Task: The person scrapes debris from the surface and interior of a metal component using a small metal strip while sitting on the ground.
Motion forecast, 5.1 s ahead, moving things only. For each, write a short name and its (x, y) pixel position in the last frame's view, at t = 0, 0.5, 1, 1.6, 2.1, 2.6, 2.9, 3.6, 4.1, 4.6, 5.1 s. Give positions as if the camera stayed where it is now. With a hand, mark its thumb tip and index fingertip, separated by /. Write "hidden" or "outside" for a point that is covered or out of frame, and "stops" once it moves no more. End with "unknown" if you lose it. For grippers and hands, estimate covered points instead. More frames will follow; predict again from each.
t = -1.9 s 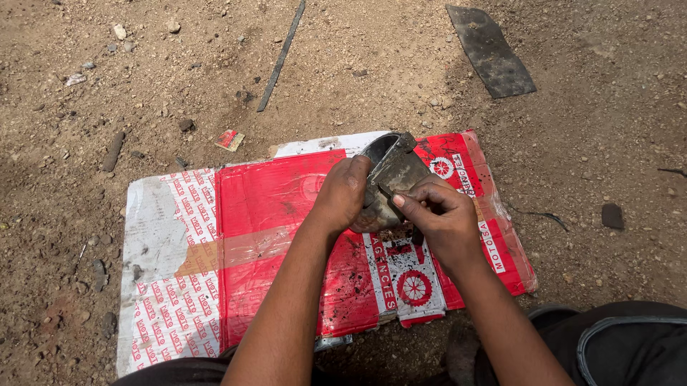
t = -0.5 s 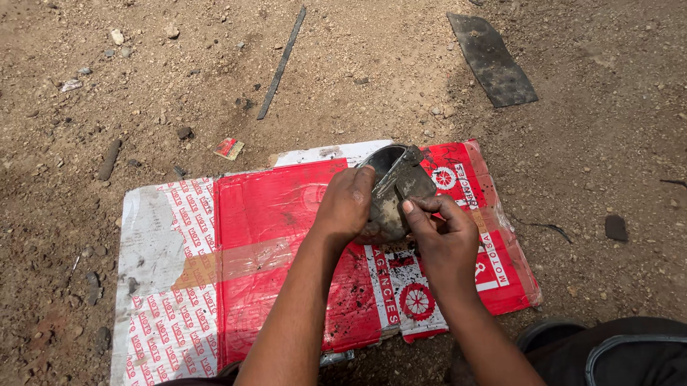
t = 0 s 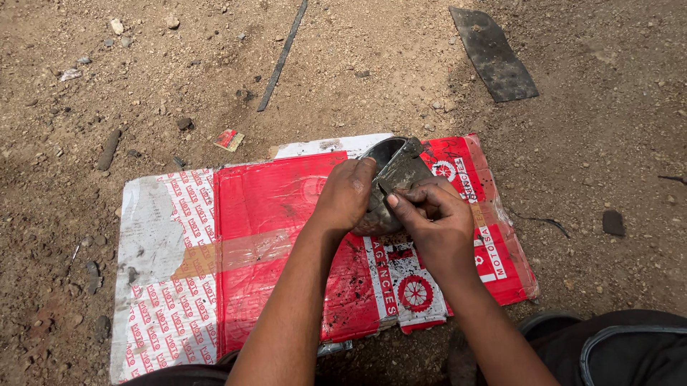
small metal scraper strip: (385, 192) (395, 188) (397, 180) (395, 180) (377, 197) (384, 195) (405, 183) (399, 176) (410, 164) (416, 171) (412, 166)
right hand: (394, 200)/(404, 205) (401, 196)/(412, 203) (404, 189)/(414, 199) (402, 189)/(415, 200) (382, 206)/(397, 213) (392, 205)/(401, 208) (412, 191)/(424, 200) (402, 180)/(421, 187) (416, 173)/(425, 185) (408, 176)/(421, 169) (411, 174)/(415, 169)

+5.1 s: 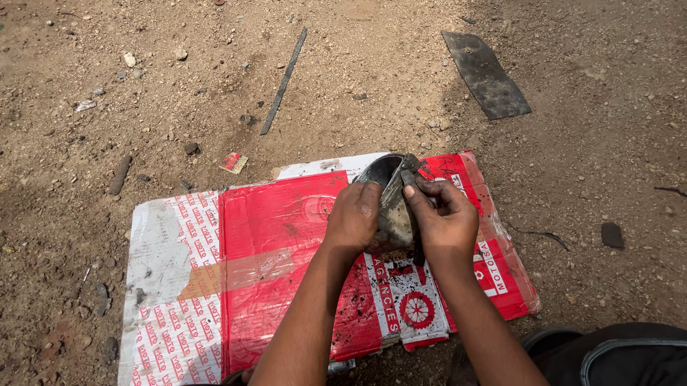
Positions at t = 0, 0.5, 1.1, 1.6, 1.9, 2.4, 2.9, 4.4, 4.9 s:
grimy metal cover: (391, 204) (392, 202) (394, 206) (403, 202) (395, 202) (398, 205) (398, 202) (401, 211) (405, 216)
small metal scraper strip: (411, 183) (409, 193) (410, 191) (405, 212) (410, 217) hidden hidden hidden hidden
left hand: (375, 184)/(371, 198) (377, 181)/(375, 196) (387, 184)/(385, 206) (402, 186)/(414, 200) (412, 193)/(420, 190) (408, 195)/(413, 179) (415, 195)/(418, 179) (424, 205)/(434, 195) (416, 203)/(425, 191)
right hand: (410, 191)/(414, 186) (417, 201)/(420, 204) (414, 198)/(418, 199) (409, 220)/(416, 216) (414, 223)/(423, 221) (419, 193)/(429, 194) (425, 202)/(435, 203) (428, 229)/(437, 229) (426, 222)/(435, 218)

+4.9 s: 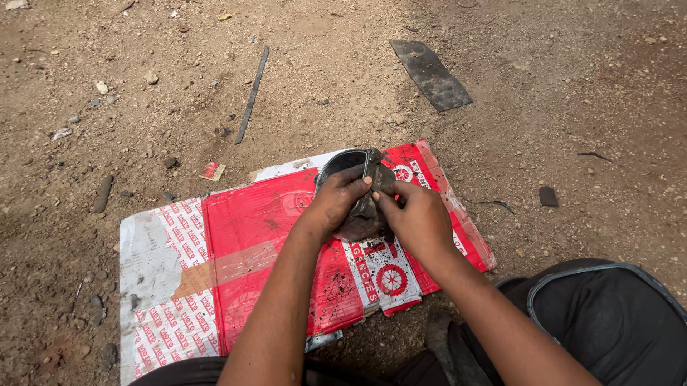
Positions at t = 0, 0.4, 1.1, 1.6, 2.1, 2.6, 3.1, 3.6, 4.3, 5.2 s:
grimy metal cover: (362, 195) (355, 186) (353, 190) (363, 183) (344, 194) (363, 207) (362, 207) (364, 203) (367, 202) (377, 197)
small metal scraper strip: hidden (412, 197) (412, 184) (395, 198) (386, 195) (414, 178) (430, 160) (391, 173) (392, 176) (403, 169)
left hand: (369, 182)/(378, 173) (348, 165)/(346, 161) (339, 171)/(326, 176) (359, 166)/(350, 175) (338, 162)/(331, 182) (379, 162)/(373, 163) (359, 176)/(362, 175) (359, 180)/(372, 162) (361, 174)/(365, 165) (380, 170)/(372, 164)
right hand: (377, 195)/(387, 193) (420, 204)/(418, 201) (424, 199)/(415, 190) (393, 206)/(394, 211) (386, 195)/(399, 223) (411, 180)/(410, 188) (433, 166)/(428, 166) (399, 179)/(404, 173) (393, 184)/(402, 179) (400, 174)/(406, 162)

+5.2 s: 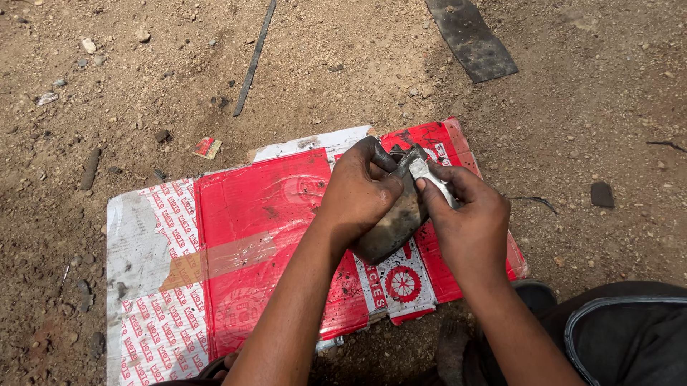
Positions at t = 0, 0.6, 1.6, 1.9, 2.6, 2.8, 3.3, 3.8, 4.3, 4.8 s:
grimy metal cover: (393, 210) (404, 200) (395, 210) (405, 213) (410, 221) (403, 219) (382, 206) (389, 211) stops
small metal scraper strip: (427, 178) (430, 170) (426, 179) (435, 176) (449, 172) (445, 169) (421, 183) (422, 180) (415, 185) (421, 178)
left hand: (398, 178)/(390, 169) (392, 176)/(378, 132) (390, 172)/(398, 154) (403, 181)/(411, 156) (413, 172)/(427, 172) (402, 180)/(417, 166) (374, 169)/(387, 155) (387, 161)/(382, 159) (390, 159)/(384, 159) (382, 162)/(388, 154)
right hand: (423, 185)/(432, 169) (430, 179)/(432, 165) (422, 180)/(431, 170) (430, 176)/(439, 170) (451, 174)/(460, 175) (450, 173)/(457, 174) (418, 190)/(437, 173) (418, 187)/(437, 171) (411, 194)/(430, 177) (420, 184)/(436, 179)

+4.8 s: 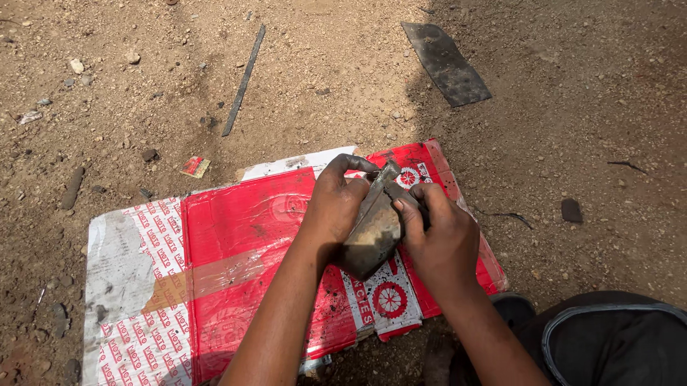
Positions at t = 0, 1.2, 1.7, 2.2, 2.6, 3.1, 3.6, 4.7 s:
grimy metal cover: (372, 225) (382, 208) (393, 227) (390, 222) (384, 225) (388, 229) (381, 225) (383, 223)
small metal scraper strip: (400, 195) hidden (420, 187) (423, 191) (409, 196) (423, 191) (414, 195) (403, 200)
left hand: (364, 180)/(369, 173) (411, 178)/(407, 185) (404, 190)/(406, 174) (391, 199)/(400, 174) (384, 202)/(401, 177) (382, 206)/(409, 183) (376, 197)/(395, 183) (377, 184)/(395, 185)
right hand: (400, 200)/(414, 196) (397, 218)/(406, 210) (417, 186)/(429, 197) (417, 190)/(429, 193) (404, 197)/(421, 207) (418, 187)/(431, 205) (408, 191)/(425, 205) (401, 198)/(414, 213)

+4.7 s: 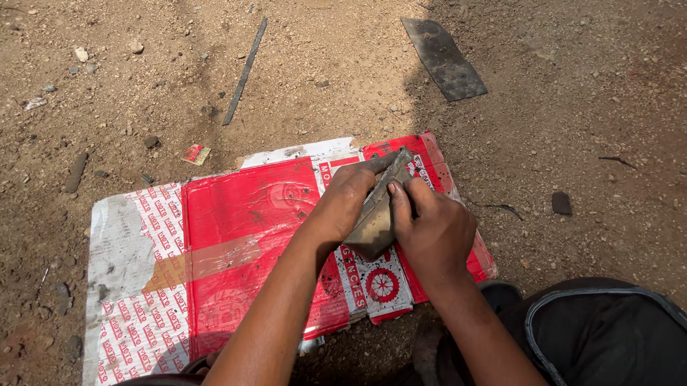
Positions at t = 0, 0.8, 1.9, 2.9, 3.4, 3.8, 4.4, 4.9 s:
grimy metal cover: (376, 210) (377, 204) (384, 202) (374, 199) (366, 195) (359, 194) stops
small metal scraper strip: (396, 187) (386, 193) (385, 204) (371, 207) (437, 171) (406, 181) (410, 172) (400, 180)
left hand: (371, 171)/(389, 174) (372, 171)/(382, 189) (383, 175)/(400, 181) (369, 170)/(381, 170) (352, 158)/(357, 163) (347, 163)/(349, 166) (311, 132)/(334, 143) (347, 153)/(350, 175)
right hand: (394, 185)/(407, 200) (386, 195)/(404, 208) (386, 209)/(401, 219) (372, 212)/(389, 224) (439, 171)/(438, 195) (413, 191)/(412, 174) (410, 187)/(412, 162) (401, 192)/(402, 171)

